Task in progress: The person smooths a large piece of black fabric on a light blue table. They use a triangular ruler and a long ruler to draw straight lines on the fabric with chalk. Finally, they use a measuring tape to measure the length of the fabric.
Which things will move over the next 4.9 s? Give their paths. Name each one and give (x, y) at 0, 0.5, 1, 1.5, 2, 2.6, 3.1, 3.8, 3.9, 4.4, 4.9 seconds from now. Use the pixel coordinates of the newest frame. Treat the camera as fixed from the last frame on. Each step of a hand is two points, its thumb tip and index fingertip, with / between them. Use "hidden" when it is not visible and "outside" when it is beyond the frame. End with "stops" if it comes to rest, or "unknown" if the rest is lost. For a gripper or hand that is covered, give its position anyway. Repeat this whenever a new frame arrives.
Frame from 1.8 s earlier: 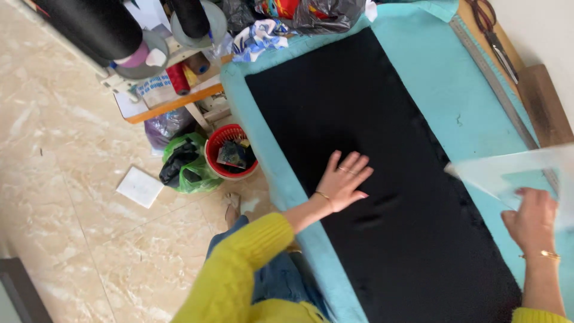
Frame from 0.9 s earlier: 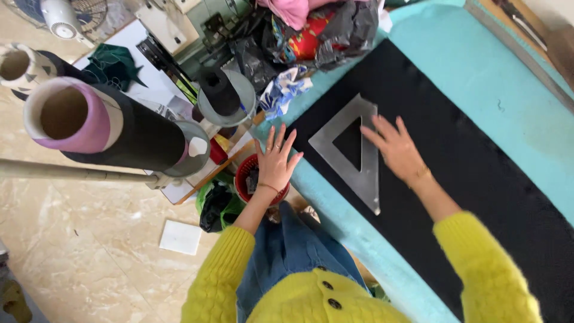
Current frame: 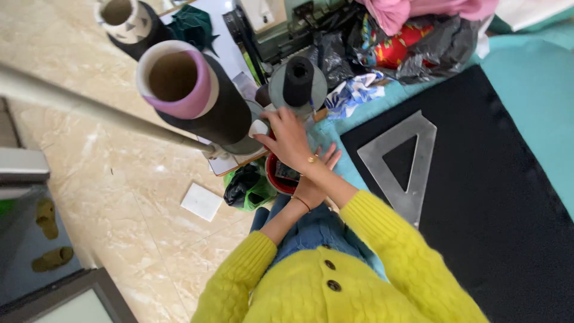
clear triangular ruler: (402, 163) (402, 163) (402, 163) (395, 154) (387, 148) (389, 152) stops
white tailor's chalk: (258, 128) (247, 135) (242, 142) (403, 197) (394, 190) (409, 194) (405, 196) (402, 192) (402, 193) (447, 223) (463, 214)
left hand: (335, 179)/(333, 156) (338, 179)/(335, 151) (341, 177)/(341, 149) (351, 176)/(357, 150) (345, 168)/(350, 143) (343, 164)/(351, 145) (341, 166)/(350, 145) (340, 168)/(348, 144) (340, 168)/(348, 144) (339, 169)/(343, 142) (355, 211)/(364, 205)
right hand: (254, 137)/(261, 117) (242, 146)/(249, 121) (238, 145)/(243, 135) (403, 195)/(406, 200) (395, 188)/(396, 192) (410, 191)/(407, 193) (406, 191)/(403, 194) (403, 188)/(400, 190) (403, 189)/(400, 191) (451, 222)/(447, 222) (469, 214)/(464, 215)

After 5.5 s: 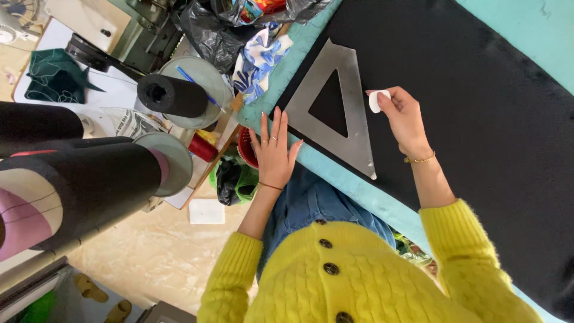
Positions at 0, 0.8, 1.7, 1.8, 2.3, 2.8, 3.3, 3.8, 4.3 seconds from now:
clear triangular ruler: (332, 108) (332, 108) (344, 110) (344, 113) (340, 110) (336, 110) (371, 126) (491, 159) outside
white tailor's chalk: (378, 100) (372, 109) (278, 120) (282, 112) outside (381, 122) (392, 141) (507, 181) outside
left hand: (301, 140)/(284, 113) (302, 142)/(284, 115) (338, 128)/(319, 106) (338, 127)/(317, 101) (335, 128)/(314, 99) (337, 132)/(317, 102) (419, 210)/(427, 170) unknown
right hand: (375, 93)/(373, 95) (369, 101)/(367, 103) (281, 115)/(282, 112) (286, 94)/(282, 95) (367, 6)/(377, 6) (379, 119)/(376, 123) (393, 141)/(389, 141) (507, 180)/(504, 179) outside

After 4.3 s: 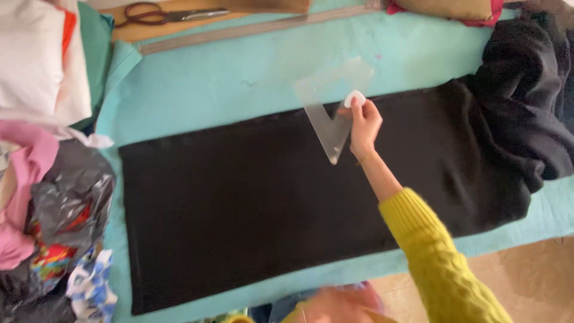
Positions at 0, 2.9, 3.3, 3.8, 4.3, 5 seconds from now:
clear triangular ruler: (332, 103) (321, 66) stops
white tailor's chalk: (354, 99) hidden (185, 156) hidden hidden (153, 205)
long clear ruler with red edge: hidden hidden (167, 229) (157, 227) (148, 241) (133, 259)
left hand: (358, 312)/(359, 262) (199, 290)/(146, 293) outside (108, 242)/(94, 225) (95, 209)/(82, 195) outside

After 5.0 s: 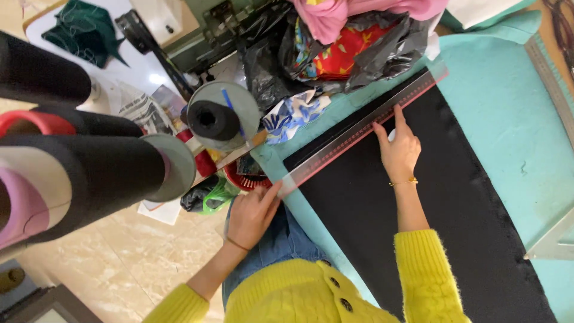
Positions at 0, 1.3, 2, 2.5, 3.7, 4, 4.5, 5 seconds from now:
white tailor's chalk: (392, 135) (391, 136) (393, 135) (408, 125) (420, 74) (440, 66) (339, 143) (290, 163)
long clear ruler with red edge: (341, 144) (330, 149) (336, 148) (335, 148) (340, 147) (341, 143) (332, 147) (330, 148)
left hand: (279, 200)/(281, 181) (359, 178)/(359, 149) (362, 174)/(357, 141) (367, 167)/(357, 143) (368, 148)/(370, 117) (368, 146)/(371, 117) (326, 210)/(323, 177) (322, 217)/(307, 178)
right hand: (374, 124)/(397, 106) (373, 124)/(396, 105) (373, 124)/(395, 107) (411, 120)/(408, 114) (417, 79)/(417, 76) (435, 68)/(438, 67) (342, 143)/(341, 136) (289, 163)/(289, 163)

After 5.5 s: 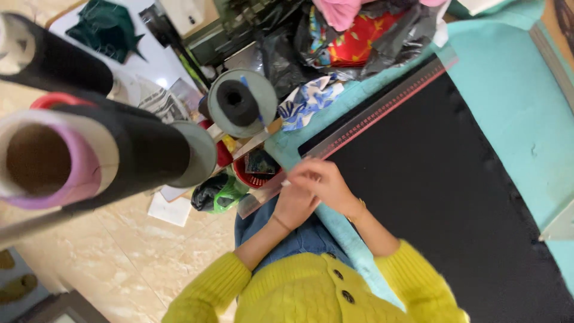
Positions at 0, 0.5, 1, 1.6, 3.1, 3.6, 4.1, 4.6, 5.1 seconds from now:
white tailor's chalk: (352, 192) (394, 237) (497, 316) outside outside outside outside outside outside
long clear ruler with red edge: (350, 131) (389, 151) (433, 273) (571, 218) hidden hidden hidden outside outside
left hand: (323, 193)/(320, 174) (310, 205)/(311, 184) (400, 259)/(418, 245) (392, 288)/(404, 262) outside outside outside outside outside
right hand: (290, 179)/(290, 176) (399, 235)/(392, 236) (507, 315)/(497, 316) outside outside outside outside outside outside

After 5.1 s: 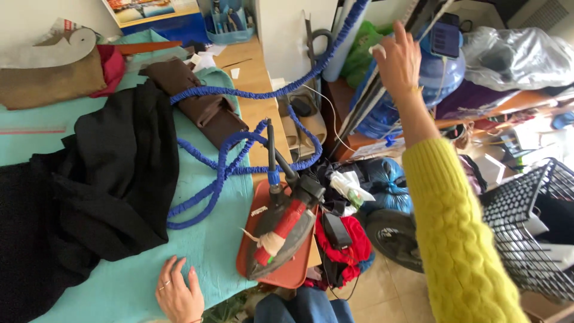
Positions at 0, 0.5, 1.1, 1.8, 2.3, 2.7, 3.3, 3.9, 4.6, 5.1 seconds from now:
white tailor's chalk: (378, 51) (387, 49) (405, 45) outside outside outside outside outside outside outside
white measuring tape: (386, 81) (394, 74) (390, 104) outside outside outside outside outside outside outside
left hand: (191, 268)/(184, 260) (193, 269)/(186, 262) (194, 265)/(187, 258) (202, 287)/(192, 278) outside outside outside outside outside unknown
right hand: (376, 48)/(383, 47) (403, 6)/(406, 10) (416, 41)/(412, 48) outside outside outside outside outside outside outside

